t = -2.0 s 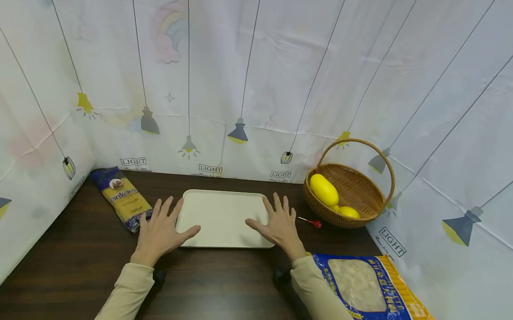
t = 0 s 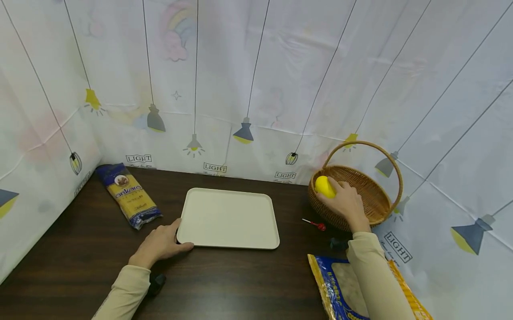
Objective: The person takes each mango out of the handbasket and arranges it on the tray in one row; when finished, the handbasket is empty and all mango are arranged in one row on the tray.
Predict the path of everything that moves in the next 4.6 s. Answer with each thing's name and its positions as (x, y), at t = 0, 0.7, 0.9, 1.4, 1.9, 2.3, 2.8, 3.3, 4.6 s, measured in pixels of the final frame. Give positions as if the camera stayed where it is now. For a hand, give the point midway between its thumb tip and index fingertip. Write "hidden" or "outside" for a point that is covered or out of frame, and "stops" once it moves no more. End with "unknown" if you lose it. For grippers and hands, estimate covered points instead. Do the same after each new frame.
yellow mango: (325, 186) (324, 185) (324, 185) (323, 182) (305, 180) (283, 184) (262, 197) (256, 204) (210, 198)
right hand: (330, 184) (330, 183) (330, 183) (327, 179) (310, 176) (289, 181) (269, 193) (263, 199) (219, 191)

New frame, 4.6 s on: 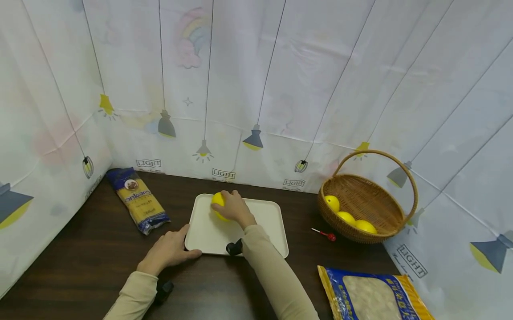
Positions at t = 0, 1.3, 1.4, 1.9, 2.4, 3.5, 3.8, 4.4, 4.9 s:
yellow mango: (218, 204) (201, 207) stops
right hand: (227, 197) (220, 192) (224, 192) (243, 190) (270, 188) (327, 190) (336, 192) (347, 198) (344, 196)

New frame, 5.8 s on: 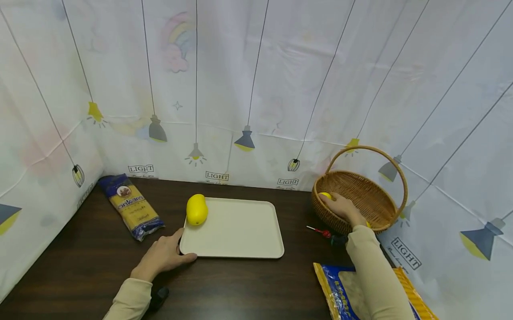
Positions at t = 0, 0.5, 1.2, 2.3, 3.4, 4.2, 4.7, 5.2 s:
yellow mango: (324, 196) (324, 197) (325, 196) (326, 197) (320, 180) (279, 186) (252, 194) (235, 203)
right hand: (332, 192) (332, 193) (334, 192) (334, 190) (332, 173) (292, 179) (265, 187) (249, 195)

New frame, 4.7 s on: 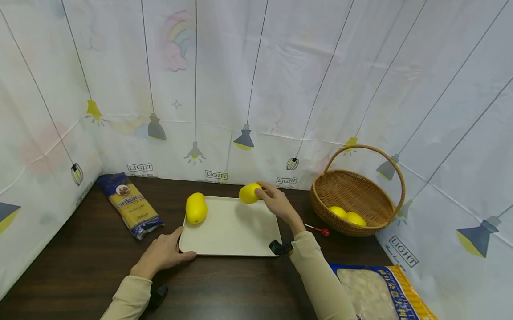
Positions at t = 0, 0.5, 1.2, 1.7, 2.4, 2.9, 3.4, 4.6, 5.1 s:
yellow mango: (251, 193) (235, 202) (233, 213) (234, 214) (232, 214) (219, 209) stops
right hand: (264, 186) (248, 193) (246, 203) (247, 208) (244, 213) (232, 208) (229, 207) (290, 186) (317, 190)

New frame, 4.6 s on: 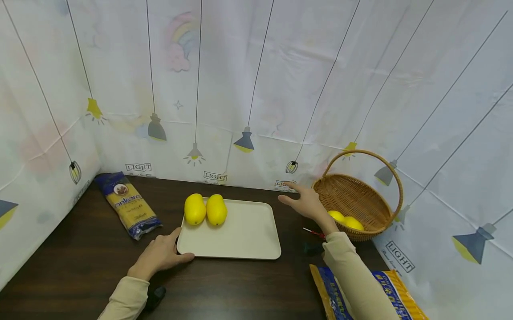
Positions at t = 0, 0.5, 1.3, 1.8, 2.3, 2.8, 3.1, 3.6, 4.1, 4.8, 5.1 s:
yellow mango: (336, 216) (336, 216) (336, 216) (336, 216) (333, 215) (332, 214) (332, 211) (333, 207) (332, 199) (319, 190) (307, 188)
right hand: (289, 189) (316, 193) (344, 207) (343, 208) (338, 211) (338, 211) (338, 207) (338, 200) (337, 193) (326, 185) (314, 184)

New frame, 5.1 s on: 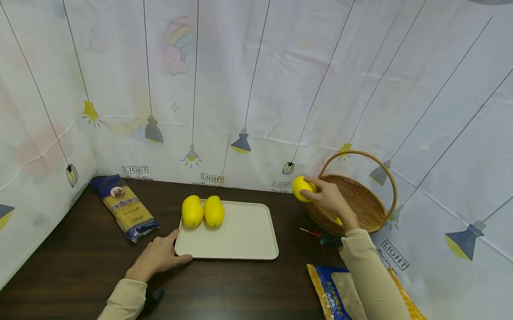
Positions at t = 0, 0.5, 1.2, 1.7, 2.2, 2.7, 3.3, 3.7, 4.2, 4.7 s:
yellow mango: (303, 188) (268, 202) (249, 212) (238, 212) stops
right hand: (310, 184) (276, 197) (256, 207) (247, 208) (243, 207) (242, 208) (256, 203) (276, 197) (297, 190) (313, 188)

